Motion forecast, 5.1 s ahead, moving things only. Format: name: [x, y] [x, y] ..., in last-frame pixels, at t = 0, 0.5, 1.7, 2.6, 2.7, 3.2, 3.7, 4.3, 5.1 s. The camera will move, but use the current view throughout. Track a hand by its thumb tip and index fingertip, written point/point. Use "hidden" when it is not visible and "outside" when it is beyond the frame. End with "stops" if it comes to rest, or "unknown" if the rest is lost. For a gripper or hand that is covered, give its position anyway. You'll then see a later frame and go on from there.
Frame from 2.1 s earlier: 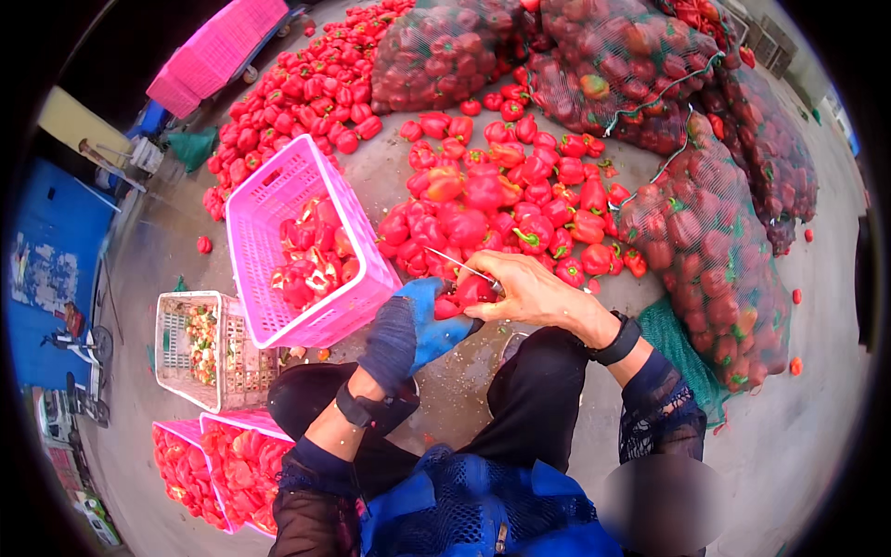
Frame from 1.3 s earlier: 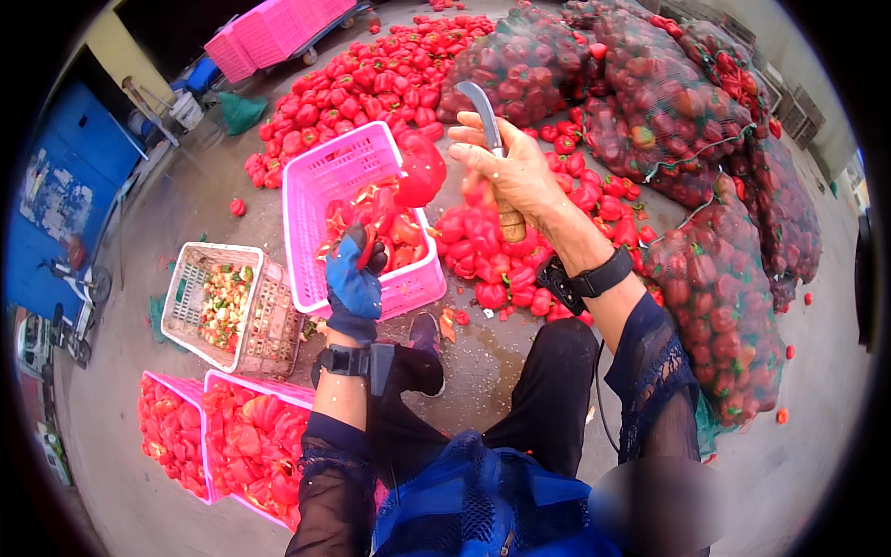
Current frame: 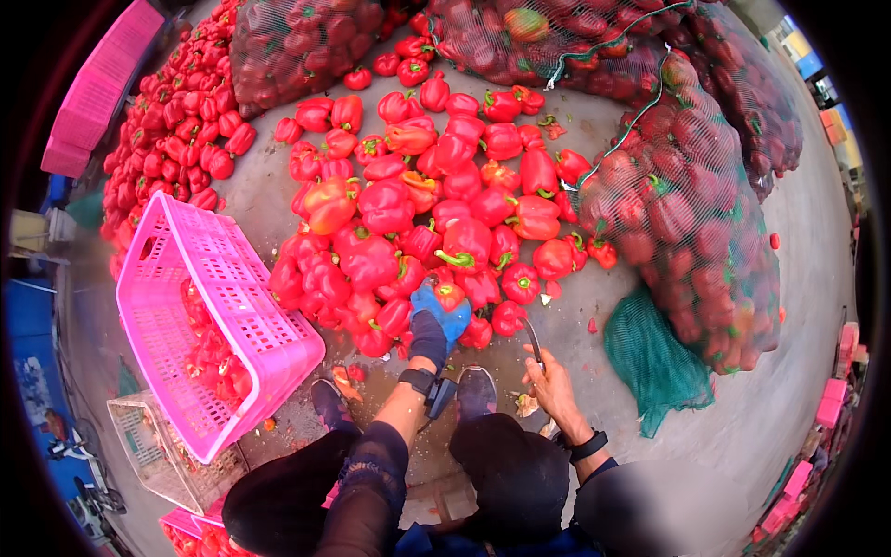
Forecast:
curved knife: [537, 354] [474, 478] outside outside hidden [345, 512] [345, 533] [391, 543] outside
red-orange bell pepper: [447, 294] [394, 450] outside outside outside [329, 524] [326, 531] [380, 550] [109, 530]
left hand: [469, 300]/[441, 277] [373, 466]/[370, 379] outside/[358, 538] outside/[330, 530] outside/[311, 532] [334, 533]/[323, 505] [316, 535]/[339, 518] [371, 554]/[358, 549] [244, 542]/[280, 541]
right hand: [529, 359]/[528, 353] [464, 510]/[484, 488] outside outside unknown

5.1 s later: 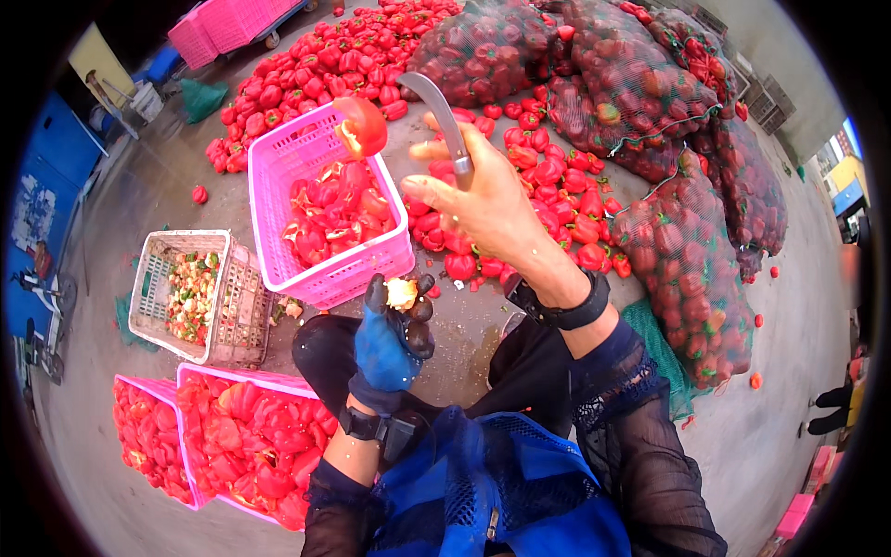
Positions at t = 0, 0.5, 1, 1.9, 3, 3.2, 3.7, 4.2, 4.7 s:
curved knife: [455, 146] [618, 293] [538, 227] [527, 216] [508, 277] [511, 282] [495, 290] [556, 255] [572, 246]
large red bell pepper with green stem: [546, 222] [546, 222] [553, 215] [559, 270] [478, 296] [480, 302] [477, 323] [418, 314] [436, 319]
left hand: [378, 281]/[423, 283] [318, 253]/[348, 235] [496, 327]/[492, 335] [561, 307]/[535, 241] [448, 301]/[459, 276] [481, 310]/[457, 279] [460, 320]/[438, 295] [383, 289]/[426, 275] [388, 298]/[438, 284]
right hand: [412, 178]/[431, 136] [614, 309]/[620, 298] [540, 241]/[546, 233] [532, 248]/[549, 260] [493, 319]/[496, 270] [489, 331]/[491, 283] [484, 342]/[478, 294] [554, 292]/[535, 296] [550, 268]/[550, 270]

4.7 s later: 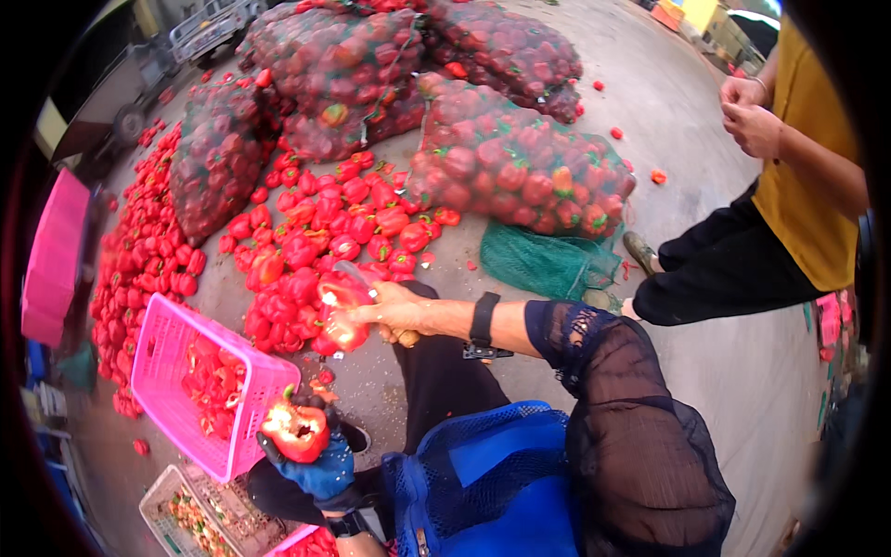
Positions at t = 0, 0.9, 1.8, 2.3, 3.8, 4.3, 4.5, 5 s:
curved knife: [359, 277] [292, 398] [321, 349] [333, 240] [429, 279] [421, 275] [406, 268] [297, 281]
large red bell pepper with green stem: [295, 429] [322, 429] [334, 386] [323, 441] hidden hidden hidden hidden
red bell pepper: hidden hidden hidden hidden [415, 287] [414, 288] [396, 277] [312, 322]
left hand: [262, 437]/[287, 397] [283, 421]/[325, 387] [309, 392]/[316, 367] [294, 432]/[321, 408] [349, 398]/[365, 386] [334, 376]/[341, 370] [326, 345]/[314, 336] [306, 330]/[291, 300]
right hand: [351, 315]/[362, 309] [332, 431]/[303, 397] [342, 387]/[336, 354] [345, 293]/[349, 283] [422, 298]/[435, 280] [410, 295]/[426, 283] [396, 290]/[407, 282] [324, 325]/[322, 300]

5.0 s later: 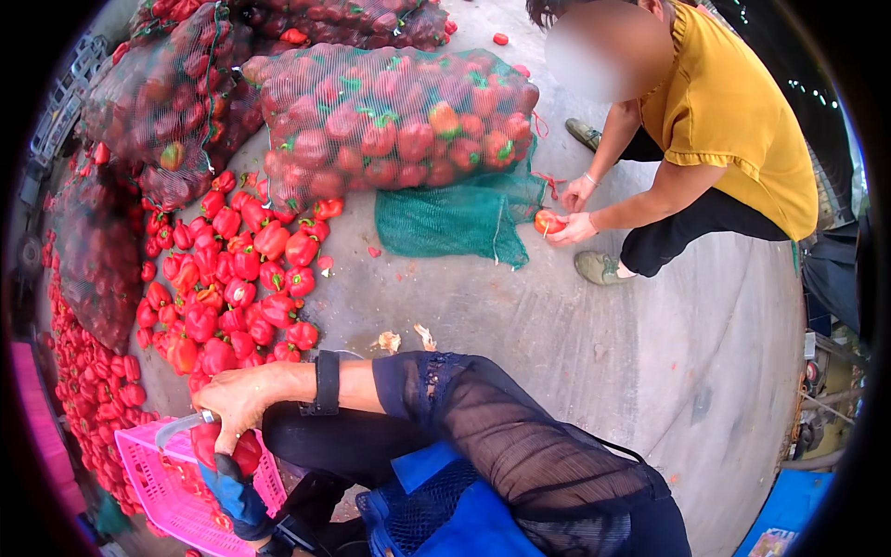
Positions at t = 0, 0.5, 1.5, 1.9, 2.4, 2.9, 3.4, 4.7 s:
curved knife: [188, 422] [205, 432] [312, 441] [304, 472] [264, 462] [275, 445] [250, 397] [263, 504]
red bell pepper: [226, 446] [241, 514] [267, 493] [278, 491] [275, 494] [297, 495] [271, 511] [281, 526]
left hand: [228, 451]/[199, 427] [226, 526]/[223, 498] [263, 506]/[258, 477] [275, 494]/[253, 472] [266, 506]/[261, 474] [293, 499]/[286, 483] [254, 517]/[249, 489] [270, 522]/[261, 501]
right hand: [234, 454]/[221, 417] [244, 460]/[242, 432] [333, 470]/[333, 461] [332, 494]/[334, 483] [290, 500]/[278, 469] [309, 482]/[294, 459] [271, 442]/[262, 416] [283, 523]/[273, 510]

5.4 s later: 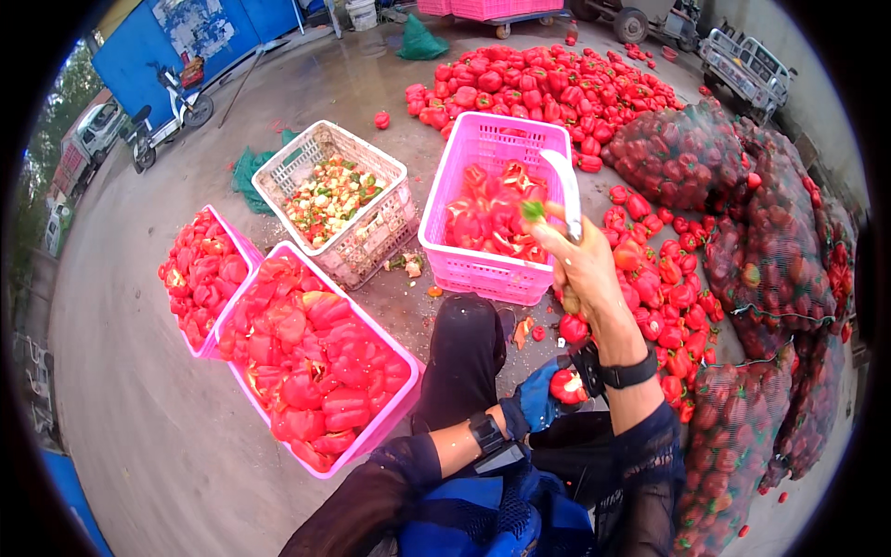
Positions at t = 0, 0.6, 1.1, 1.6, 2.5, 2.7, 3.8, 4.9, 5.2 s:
curved knife: [571, 206] [671, 382] [629, 352] [664, 325] [603, 389] [649, 389] [622, 383] [617, 397] [672, 251]
red bell pepper: [638, 357] [638, 357] [634, 351] [656, 320] [596, 331] [590, 329] [589, 385] [554, 342] [549, 326]
left hand: [559, 358]/[581, 356] [572, 348]/[576, 364] [574, 372]/[569, 373] [650, 335]/[646, 321] [576, 321]/[601, 322] [568, 315]/[602, 316] [592, 396]/[601, 368] [553, 339]/[547, 326] [549, 325]/[559, 326]
right hand: [546, 237]/[553, 226] [658, 388]/[661, 390] [613, 359]/[639, 357] [655, 340]/[658, 326] [592, 408]/[598, 406] [621, 384]/[629, 376] [591, 402]/[597, 382] [586, 413]/[606, 393] [622, 287]/[670, 240]

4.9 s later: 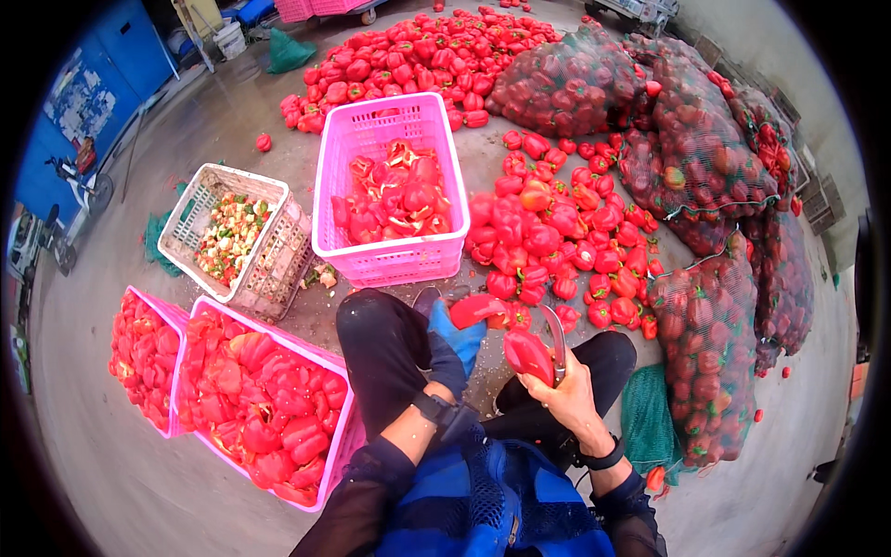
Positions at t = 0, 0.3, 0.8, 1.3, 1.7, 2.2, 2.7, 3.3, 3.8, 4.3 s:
curved knife: [558, 348] [560, 182] [530, 315] [554, 304] [540, 279] [606, 164] [587, 347] [632, 296] [563, 373] [568, 305]
red bell pepper: [477, 309] [464, 296] [505, 322] [520, 323] [510, 308] [432, 157] hidden hidden hidden hidden
red bell pepper: [510, 292] [510, 292] [510, 292] [510, 292] [510, 292] [510, 292] [513, 313] [558, 294] [511, 278] [521, 316]
left hand: [473, 307]/[465, 296] [461, 296]/[475, 292] [488, 335]/[508, 329] [508, 342]/[508, 354] [498, 343]/[498, 347] [283, 216]/[310, 202] [515, 345]/[520, 317] [554, 270]/[579, 283] [494, 259]/[540, 258] [535, 323]/[532, 303]
right hand: [530, 374]/[545, 347] [510, 238]/[556, 171] [496, 347]/[510, 308] [512, 339]/[527, 300] [509, 317]/[530, 273] [577, 198]/[602, 181] [582, 360]/[584, 354] [629, 313]/[622, 312] [553, 385]/[553, 380] [538, 330]/[555, 304]

